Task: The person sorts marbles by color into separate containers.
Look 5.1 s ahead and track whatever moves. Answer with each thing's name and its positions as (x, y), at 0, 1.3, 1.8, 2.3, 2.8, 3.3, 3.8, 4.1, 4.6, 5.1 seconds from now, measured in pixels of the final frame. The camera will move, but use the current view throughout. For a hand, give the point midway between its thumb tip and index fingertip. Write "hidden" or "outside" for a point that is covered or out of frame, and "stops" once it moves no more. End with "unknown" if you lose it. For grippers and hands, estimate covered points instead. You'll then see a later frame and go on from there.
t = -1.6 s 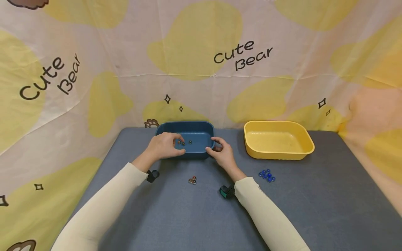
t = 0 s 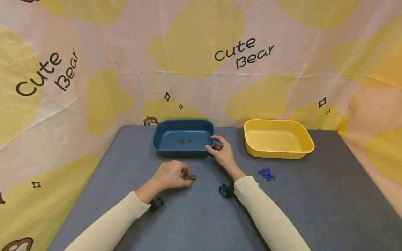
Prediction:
brown glass marble: (190, 180) (190, 177) (189, 168) (187, 151) (186, 136) (185, 134) hidden hidden hidden (187, 137)
left hand: (188, 181) (188, 177) (186, 168) (184, 153) (183, 138) (183, 135) (183, 137) (183, 138) (185, 138) (185, 133)

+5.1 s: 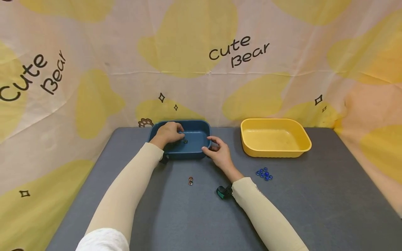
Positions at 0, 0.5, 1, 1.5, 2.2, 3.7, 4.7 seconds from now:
left hand: (181, 134) (179, 135) (179, 142) (178, 149) (187, 169) (190, 179) (188, 174)

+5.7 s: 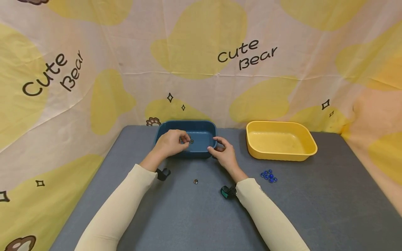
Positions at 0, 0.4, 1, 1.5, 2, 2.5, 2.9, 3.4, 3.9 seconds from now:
left hand: (186, 143) (186, 136) (185, 137) (184, 139) (184, 137) (183, 136) (183, 136) (184, 141) (187, 153)

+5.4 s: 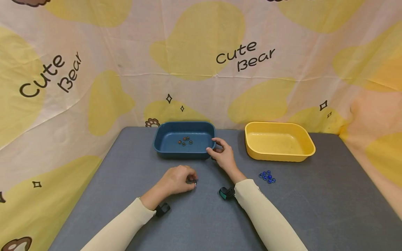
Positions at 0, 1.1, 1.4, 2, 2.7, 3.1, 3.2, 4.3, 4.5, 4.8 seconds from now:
brown glass marble: (195, 183) (195, 174) (194, 164) (189, 145) (189, 145) hidden hidden (190, 146) stops
left hand: (193, 184) (193, 176) (191, 166) (187, 146) (186, 145) (187, 147) (187, 147) (187, 144) stops

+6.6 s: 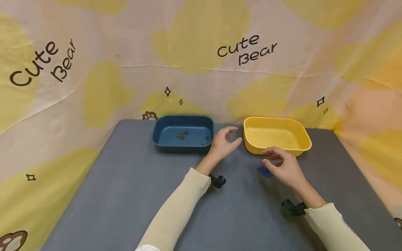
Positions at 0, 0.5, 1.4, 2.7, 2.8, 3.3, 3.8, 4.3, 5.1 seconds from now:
blue glass marble: (272, 174) (272, 174) (272, 174) (280, 159) (280, 155) (280, 139) (276, 133) (270, 136) (267, 138)
left hand: (238, 134) (243, 135) (249, 139) stops
right hand: (261, 157) (271, 171) (271, 175) (279, 161) (280, 158) (279, 140) (274, 135) (269, 137) (266, 139)

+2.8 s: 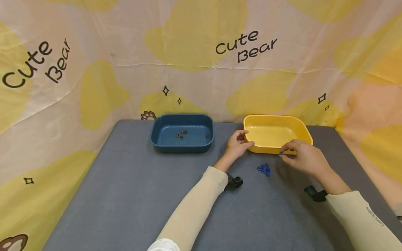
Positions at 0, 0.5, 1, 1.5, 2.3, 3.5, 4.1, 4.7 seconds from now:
blue glass marble: (281, 154) (280, 137) (276, 132) (270, 134) (267, 137) (281, 129) stops
right hand: (280, 156) (279, 139) (275, 134) (269, 136) (266, 137) (273, 140) (271, 163) (268, 174)

